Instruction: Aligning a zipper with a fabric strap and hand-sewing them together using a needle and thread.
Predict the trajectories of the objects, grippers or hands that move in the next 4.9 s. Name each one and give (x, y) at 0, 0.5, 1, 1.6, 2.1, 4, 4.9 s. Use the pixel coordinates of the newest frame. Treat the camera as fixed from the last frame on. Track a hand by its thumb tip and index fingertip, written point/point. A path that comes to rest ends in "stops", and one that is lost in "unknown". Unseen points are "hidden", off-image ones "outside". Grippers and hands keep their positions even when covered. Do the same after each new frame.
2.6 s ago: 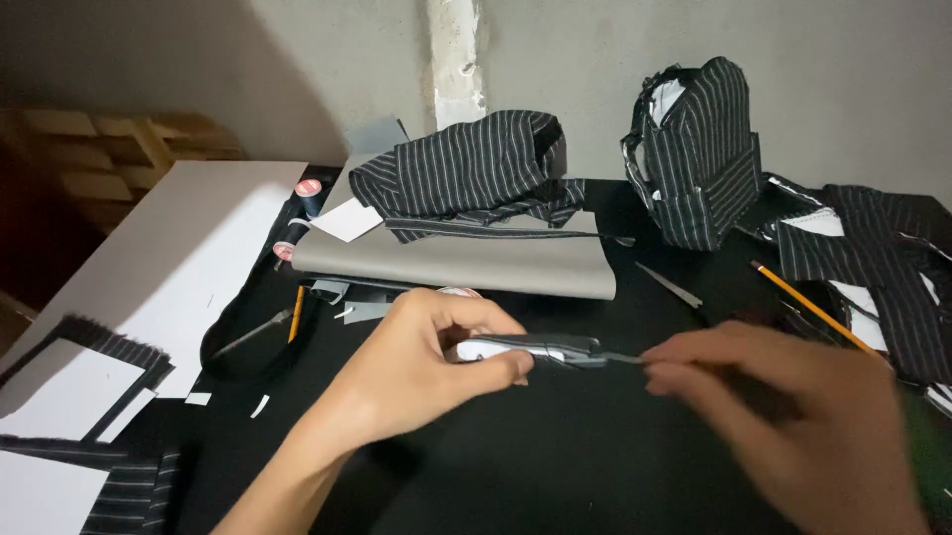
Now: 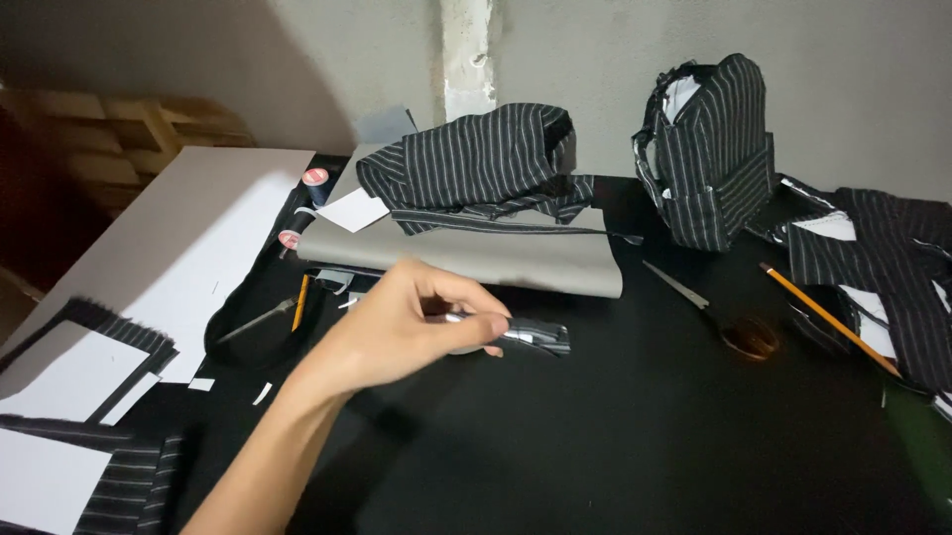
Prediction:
black pinstriped fabric strap: (524, 336) (530, 378) (533, 340) (522, 439) (528, 459) (446, 403) (577, 359)
left hand: (506, 327)/(514, 339) (575, 388)/(586, 388) (544, 359)/(554, 335) (594, 410)/(597, 404) (607, 415)/(609, 394) (501, 347)/(497, 348) (602, 308)/(577, 308)

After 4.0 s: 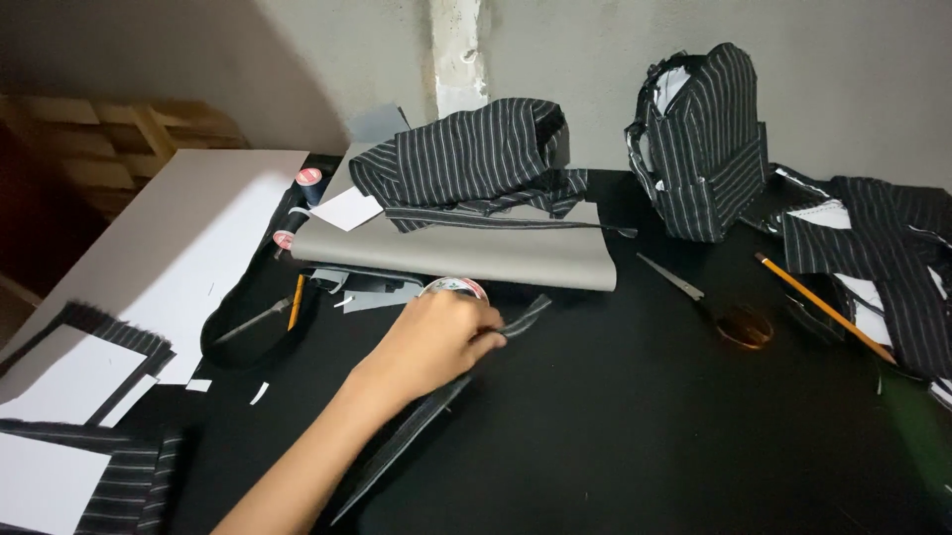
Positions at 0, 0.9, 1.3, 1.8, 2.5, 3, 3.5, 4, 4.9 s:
black pinstriped fabric strap: (443, 397) (567, 348) (565, 289) (559, 294) (551, 285) (538, 296) (532, 297) (529, 303) (504, 278)
left hand: (497, 341)/(493, 342) (590, 298)/(565, 298) (586, 221)/(567, 222) (599, 253)/(576, 228) (585, 239)/(587, 221) (584, 242)/(572, 233) (578, 244)/(535, 213) (581, 253)/(559, 222) (544, 214)/(527, 215)
right hand: (829, 325)/(810, 325) (589, 254)/(598, 267) (605, 194)/(596, 221) (610, 185)/(620, 177) (604, 189)/(607, 170) (597, 198)/(587, 205) (598, 197)/(587, 240) (593, 238)/(599, 276) (545, 282)/(541, 261)

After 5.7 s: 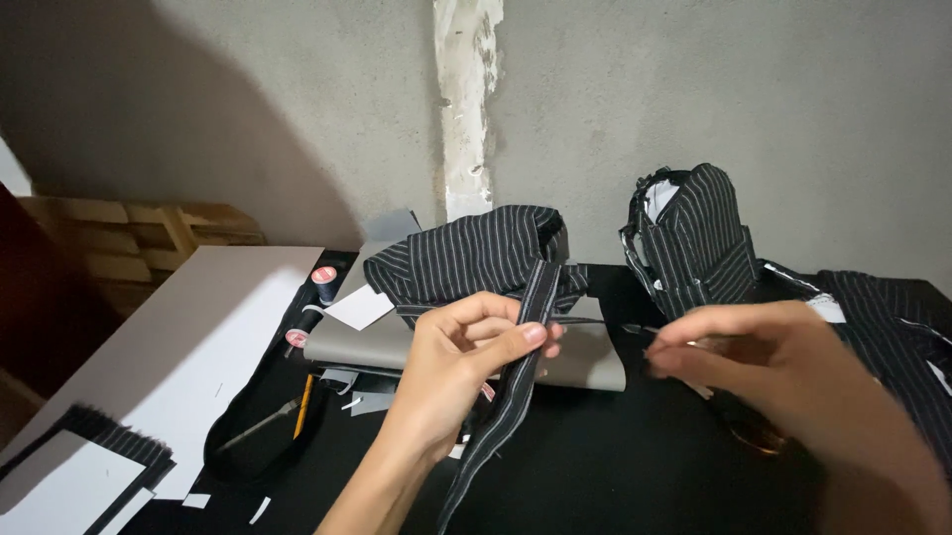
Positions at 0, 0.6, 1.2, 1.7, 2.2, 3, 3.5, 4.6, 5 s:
black pinstriped fabric strap: (515, 394) (534, 434) (553, 396) (566, 354) (563, 375) (540, 404) (529, 395) (528, 382) (528, 395)
left hand: (543, 330)/(526, 328) (591, 387)/(569, 346) (582, 364)/(590, 380) (581, 366)/(581, 381) (580, 386)/(577, 405) (572, 418)/(562, 434) (557, 414)/(553, 424) (556, 394)/(536, 413) (564, 400)/(547, 420)
right hand: (665, 359)/(642, 356) (607, 357)/(606, 383) (606, 349)/(607, 379) (611, 332)/(601, 342) (720, 307)/(717, 257) (621, 379)/(613, 411) (603, 397)/(584, 408) (617, 396)/(637, 428) (603, 388)/(615, 399)

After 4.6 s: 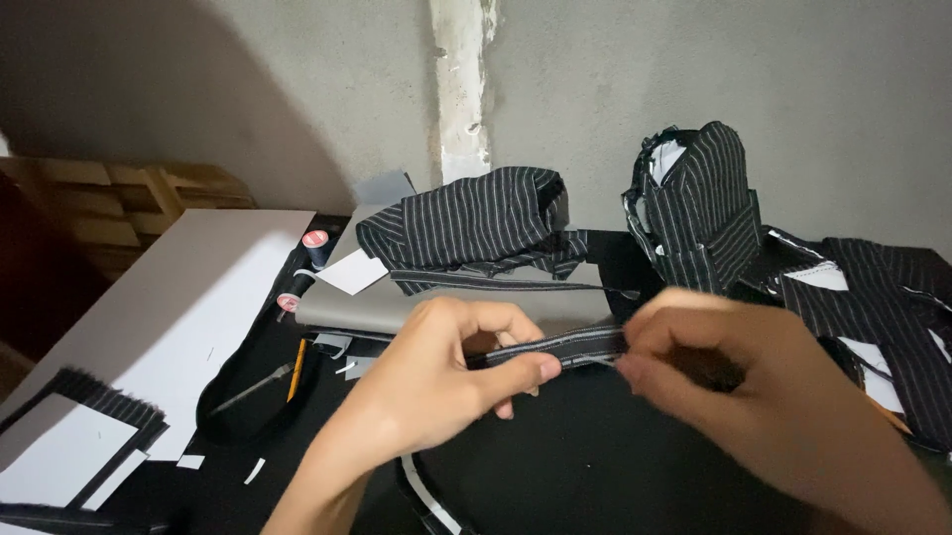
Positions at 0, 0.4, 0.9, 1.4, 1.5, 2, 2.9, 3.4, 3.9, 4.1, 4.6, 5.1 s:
black pinstriped fabric strap: (528, 352) (529, 365) (524, 360) (490, 298) (466, 284) (447, 279) (236, 233) (272, 258) (454, 331) (521, 388) (552, 422) (553, 443)
sewing needle with thread: hidden hidden hidden (453, 526) (453, 526) (453, 526) hidden hidden hidden (667, 410) (674, 475) (646, 507)
left hand: (558, 365)/(536, 385) (567, 371)/(548, 391) (568, 369)/(551, 392) (511, 305)/(507, 326) (487, 290)/(478, 318) (474, 283)/(458, 312) (243, 239)/(252, 262) (277, 272)/(276, 265) (467, 352)/(467, 356) (544, 403)/(525, 422) (586, 435)/(574, 457) (602, 459)/(598, 474)
right hand: (622, 367)/(643, 401) (608, 359)/(620, 371) (589, 349)/(570, 357) (572, 353)/(556, 317) (559, 367)/(552, 360) (471, 529)/(463, 503) (828, 348)/(821, 352) unknown

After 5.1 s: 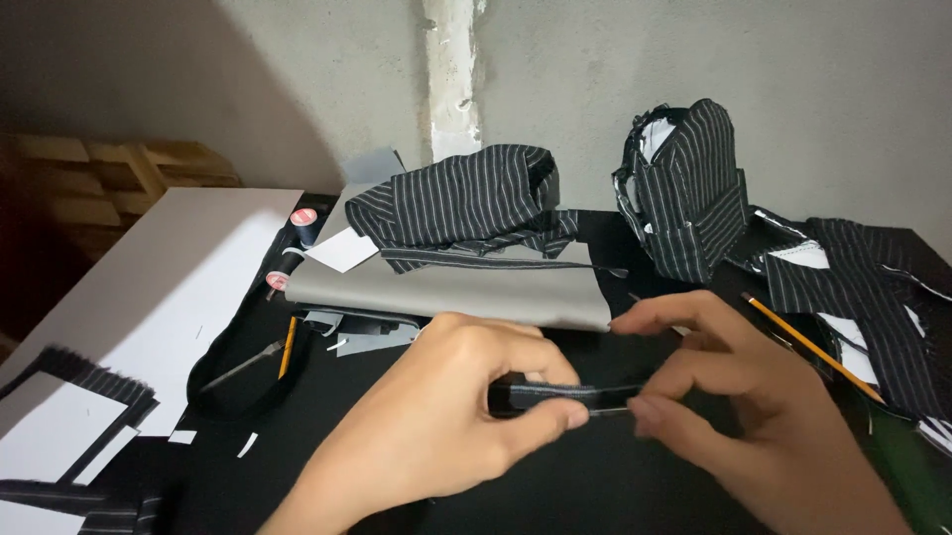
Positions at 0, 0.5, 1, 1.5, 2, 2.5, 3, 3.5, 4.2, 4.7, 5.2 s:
black pinstriped fabric strap: (538, 394) (539, 383) (548, 366) (549, 373) (553, 368) (551, 367) (563, 361) (614, 376) (612, 368) (610, 358) (596, 347)
sewing needle with thread: (613, 412) (630, 394) (633, 380) (628, 393) (629, 386) (634, 383) (630, 377) (638, 414) (632, 411) (670, 405) (645, 337)
left hand: (583, 407)/(579, 421) (592, 397)/(588, 409) (597, 383)/(596, 397) (595, 389)/(586, 408) (592, 385)/(587, 403) (592, 382)/(576, 408) (589, 366)/(581, 364) (618, 384)/(621, 369) (621, 380)/(619, 360) (612, 366)/(607, 354) (610, 355)/(610, 339)
right hand: (633, 401)/(635, 428) (662, 363)/(633, 389) (650, 362)/(614, 372) (652, 369)/(634, 377) (647, 363)/(627, 368) (646, 364)/(635, 366) (601, 362)/(610, 382) (664, 332)/(616, 358) (637, 344)/(615, 358) (663, 319)/(624, 314) (622, 323)/(594, 319)

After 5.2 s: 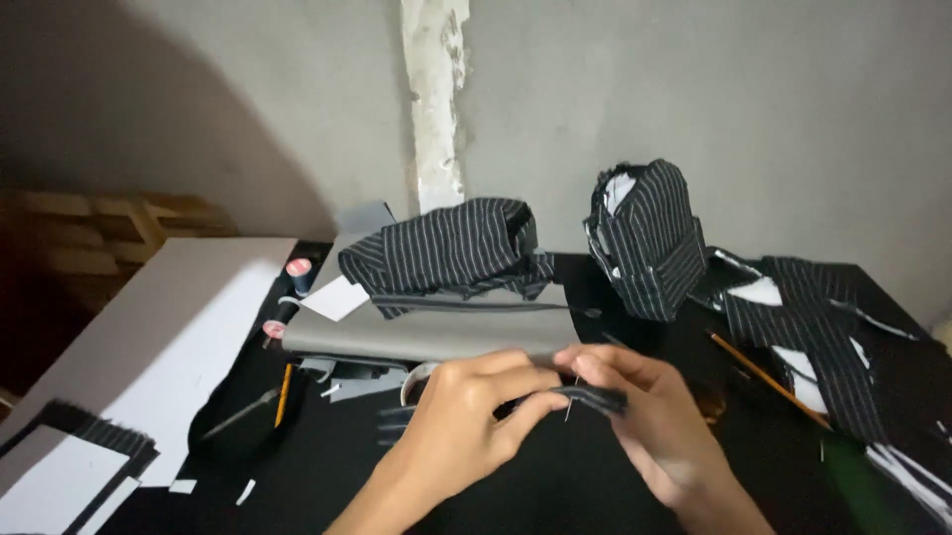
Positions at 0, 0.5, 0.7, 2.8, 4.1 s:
black pinstriped fabric strap: (558, 392) (549, 378) (545, 376) (472, 325) outside
left hand: (563, 401)/(565, 387) (566, 383)/(567, 374) (560, 378)/(567, 367) (483, 339)/(482, 343) (545, 483)/(548, 491)
right hand: (582, 369)/(561, 366) (580, 360)/(564, 357) (574, 370)/(559, 364) (814, 279)/(827, 245) unknown

